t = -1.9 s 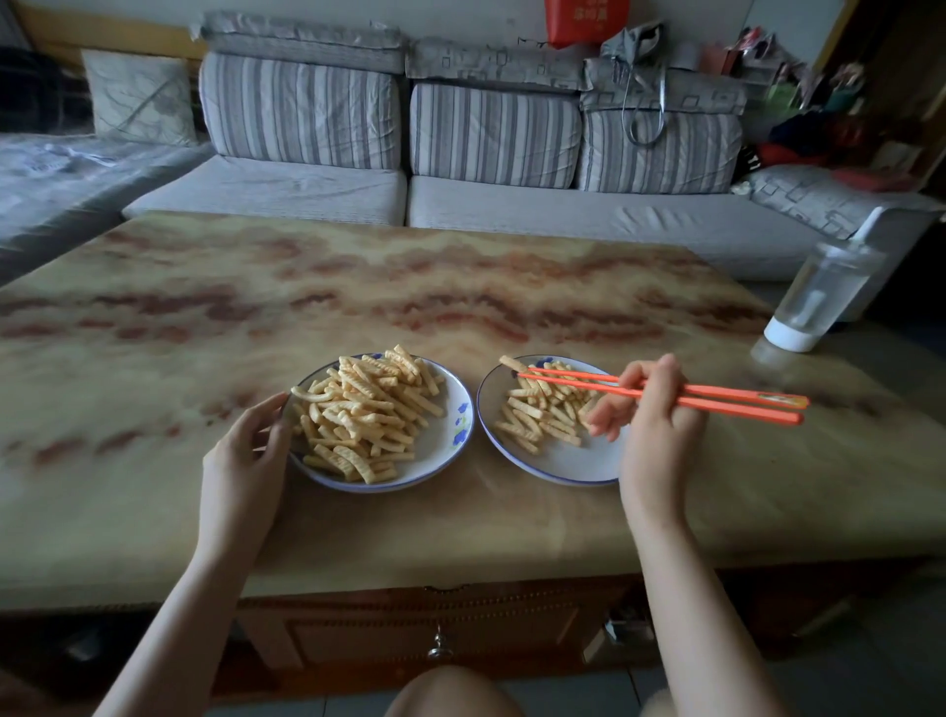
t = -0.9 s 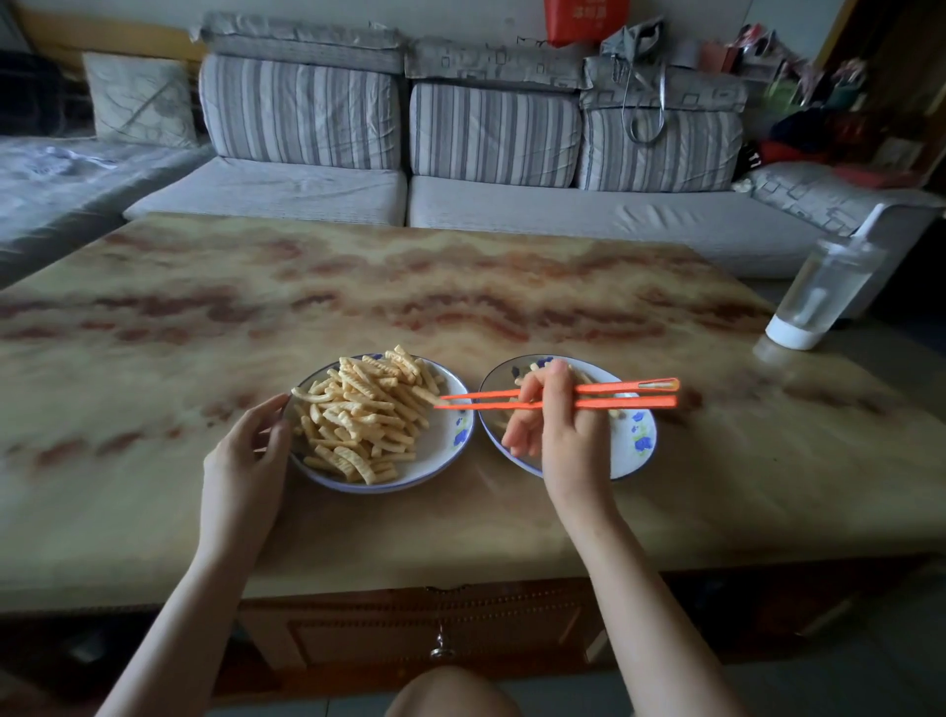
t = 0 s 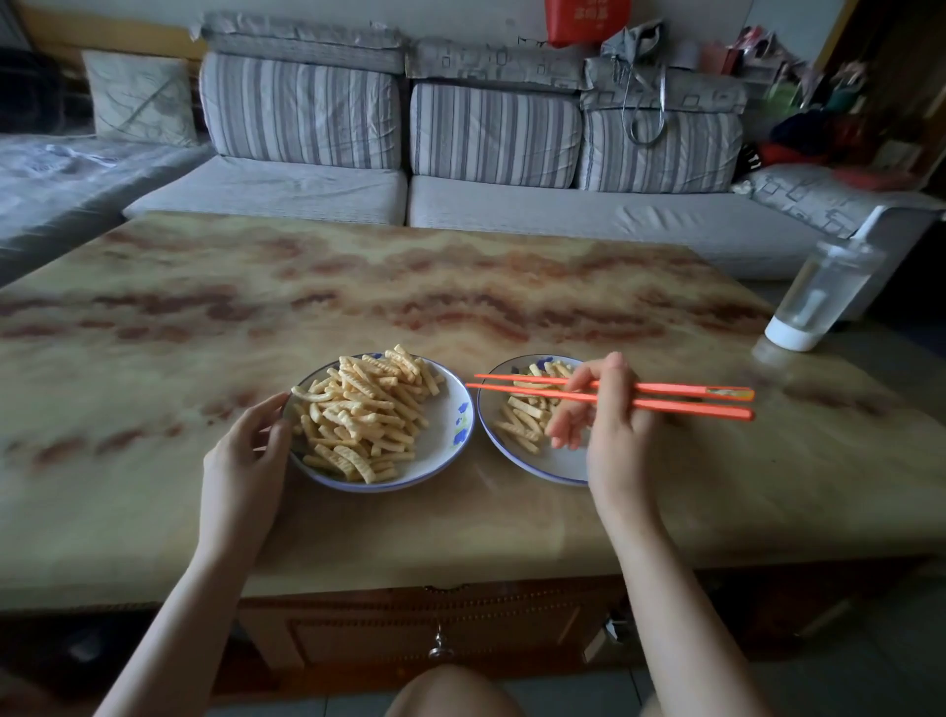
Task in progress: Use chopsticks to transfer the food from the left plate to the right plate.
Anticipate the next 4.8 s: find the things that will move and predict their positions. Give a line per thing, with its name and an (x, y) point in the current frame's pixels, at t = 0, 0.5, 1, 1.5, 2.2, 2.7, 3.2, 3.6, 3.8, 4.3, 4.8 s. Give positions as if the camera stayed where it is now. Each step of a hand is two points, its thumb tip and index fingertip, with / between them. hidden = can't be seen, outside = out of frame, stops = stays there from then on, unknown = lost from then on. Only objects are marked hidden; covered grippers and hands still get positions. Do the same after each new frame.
pair of orange chopsticks: (610, 393) (537, 405) (665, 392) (609, 395) (541, 400) (669, 392) (565, 401) (554, 405) (606, 396) (673, 395) (550, 407)
yellow snack stick: (411, 412) (414, 414) (520, 364) hidden hidden hidden hidden hidden hidden hidden hidden
yellow snack stick: hidden hidden hidden (409, 401) (407, 402) (533, 371) hidden hidden hidden hidden hidden
yellow snack stick: hidden hidden hidden hidden (418, 423) (418, 423) (418, 423) (420, 424) (443, 395) (535, 386) hidden
right hand: (614, 356)/(572, 393) (534, 368)/(506, 415) (664, 358)/(623, 388) (610, 360)/(569, 396) (543, 364)/(509, 407) (671, 359)/(626, 388) (561, 361)/(528, 406) (550, 368)/(520, 416) (611, 361)/(573, 402) (674, 363)/(631, 391) (552, 368)/(515, 412)

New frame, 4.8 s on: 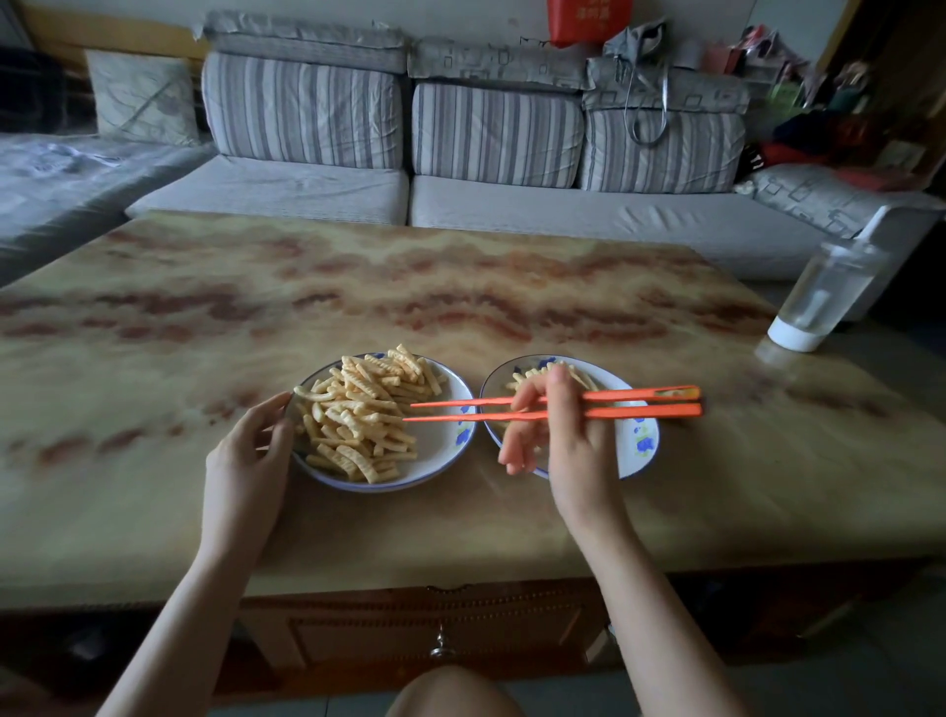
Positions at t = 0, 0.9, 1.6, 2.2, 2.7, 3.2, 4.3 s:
pair of orange chopsticks: (554, 407) (684, 394) (660, 396) (544, 398) (696, 395) (702, 394) (637, 385)
yellow snack stick: hidden (419, 408) (419, 408) (417, 412) (534, 367) (558, 371) hidden
right hand: (556, 368)/(519, 412) (689, 362)/(644, 390) (662, 360)/(618, 391) (542, 360)/(511, 405) (698, 361)/(652, 393) (702, 361)/(655, 390) (643, 355)/(601, 380)

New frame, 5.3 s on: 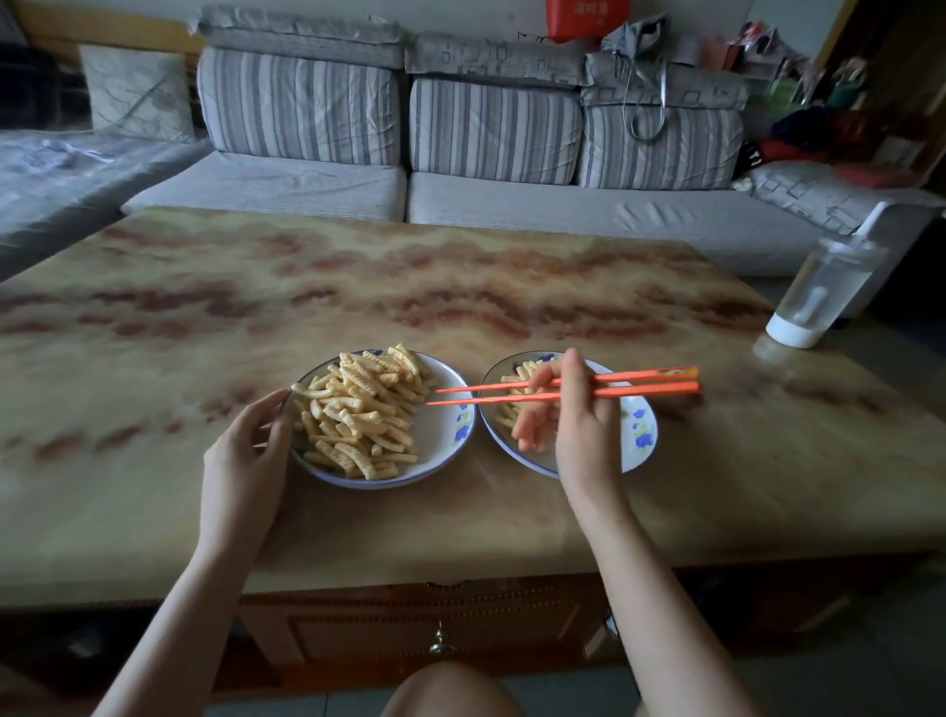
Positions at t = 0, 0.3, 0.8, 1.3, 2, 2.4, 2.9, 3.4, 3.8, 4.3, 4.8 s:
pair of orange chopsticks: (565, 389) (523, 386) (583, 384) (728, 394) (591, 389) (528, 393) (528, 393) (521, 396) (525, 396) (699, 391) (710, 394)
yellow snack stick: hidden hidden (442, 391) (561, 374) hidden hidden hidden hidden hidden hidden hidden
yellow snack stick: hidden hidden hidden hidden hidden hidden hidden (398, 400) (402, 405) (543, 356) (557, 368)
right hand: (570, 352)/(535, 391) (524, 352)/(492, 387) (594, 350)/(552, 386) (738, 365)/(692, 382) (597, 355)/(556, 391) (525, 360)/(492, 398) (530, 359)/(496, 398) (517, 362)/(486, 398) (524, 361)/(492, 403) (701, 361)/(656, 385) (708, 361)/(660, 385)

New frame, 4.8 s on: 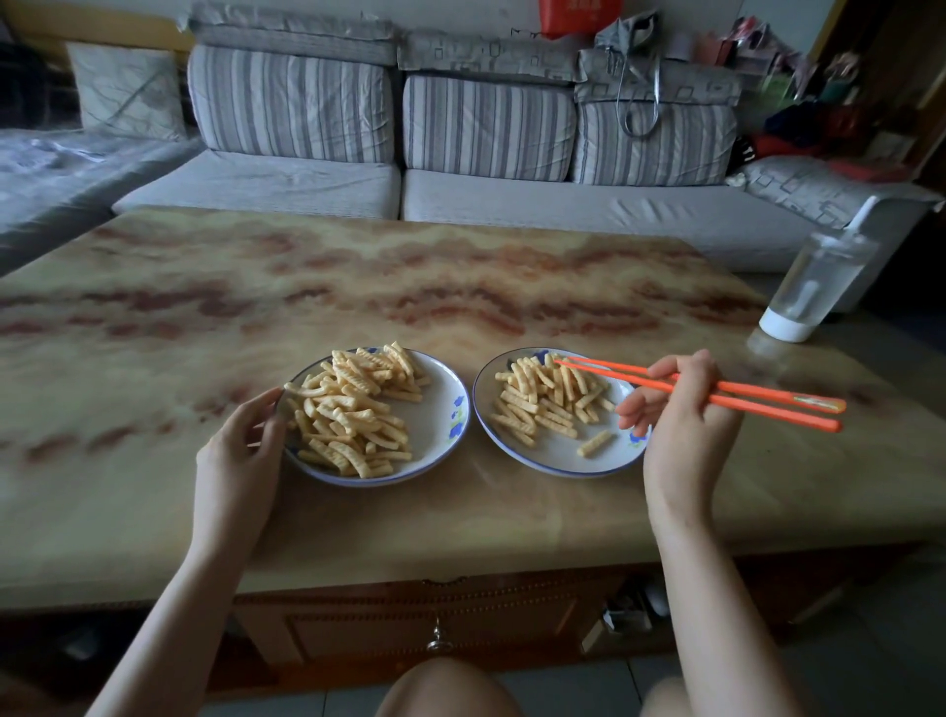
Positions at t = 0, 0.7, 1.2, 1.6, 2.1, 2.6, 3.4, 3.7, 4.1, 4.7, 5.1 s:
pair of orange chopsticks: (702, 387) (528, 408) (695, 387) (705, 393) (564, 402) (543, 410) (707, 394) (608, 394) (519, 416) (672, 390) (714, 393)
yellow snack stick: hidden (389, 434) (533, 357) (580, 375) hidden hidden hidden hidden hidden hidden hidden
yellow snack stick: hidden hidden hidden hidden hidden (400, 433) (577, 383) hidden hidden hidden hidden
yellow snack stick: hidden hidden hidden hidden hidden hidden hidden (376, 436) (373, 436) (502, 357) (588, 377)
right hand: (700, 355)/(653, 379) (524, 366)/(494, 418) (697, 356)/(653, 383) (710, 363)/(661, 392) (565, 357)/(530, 407) (543, 370)/(511, 417) (713, 361)/(665, 387) (611, 357)/(570, 396) (519, 378)/(477, 420) (674, 355)/(629, 387) (719, 364)/(668, 391)

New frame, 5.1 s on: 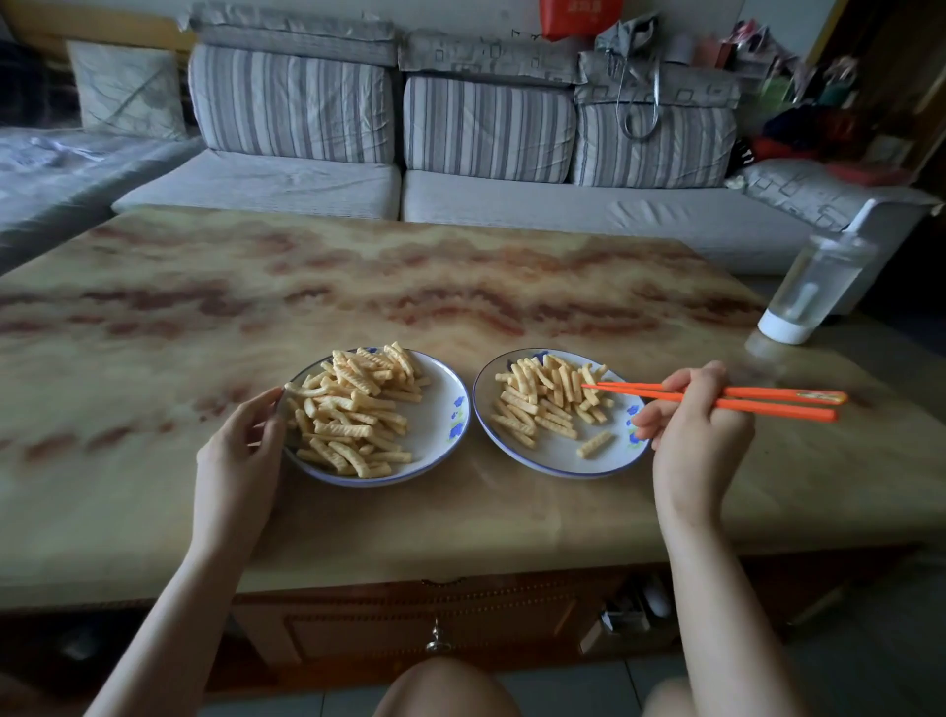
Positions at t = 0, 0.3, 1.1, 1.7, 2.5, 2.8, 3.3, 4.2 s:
pair of orange chopsticks: (714, 395) (679, 396) (496, 419) (703, 392) (503, 419) (478, 429) (676, 392) (557, 404)
yellow snack stick: hidden hidden (343, 434) (560, 367) hidden hidden hidden hidden
yellow snack stick: hidden hidden hidden hidden (362, 413) (359, 414) (489, 353) hidden
right hand: (719, 365)/(669, 392) (672, 358)/(627, 386) (488, 380)/(456, 429) (704, 357)/(657, 389) (494, 385)/(459, 421) (459, 385)/(434, 424) (679, 358)/(633, 388) (556, 364)/(522, 410)

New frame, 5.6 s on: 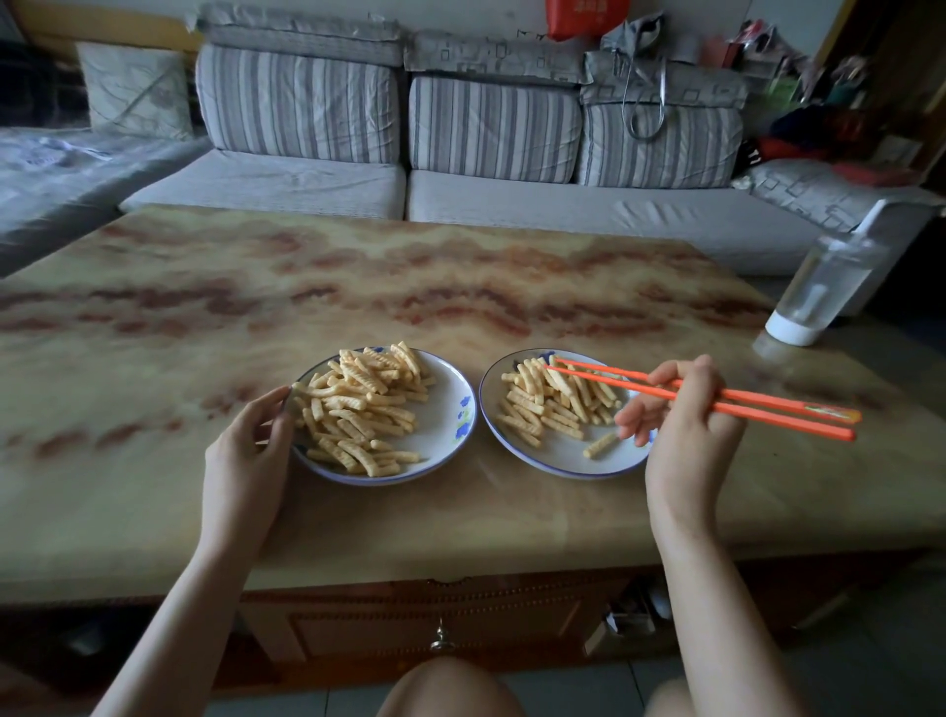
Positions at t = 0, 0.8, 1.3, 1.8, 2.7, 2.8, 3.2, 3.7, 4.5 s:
pair of orange chopsticks: (704, 393) (566, 407) (706, 395) (597, 401) (663, 391) (686, 391) (660, 391) (531, 417) (672, 392)
yellow snack stick: hidden (397, 440) (541, 372) hidden hidden hidden hidden hidden hidden
yellow snack stick: hidden hidden hidden hidden (494, 363) (518, 363) hidden hidden hidden
yellow snack stick: hidden hidden hidden hidden (389, 466) (389, 466) (389, 466) (387, 468) (515, 381)
right hand: (700, 361)/(656, 388) (572, 366)/(542, 415) (707, 362)/(662, 392) (602, 362)/(565, 407) (668, 357)/(625, 388) (689, 359)/(646, 386) (661, 358)/(620, 390) (535, 375)/(508, 424) (672, 360)/(630, 391)

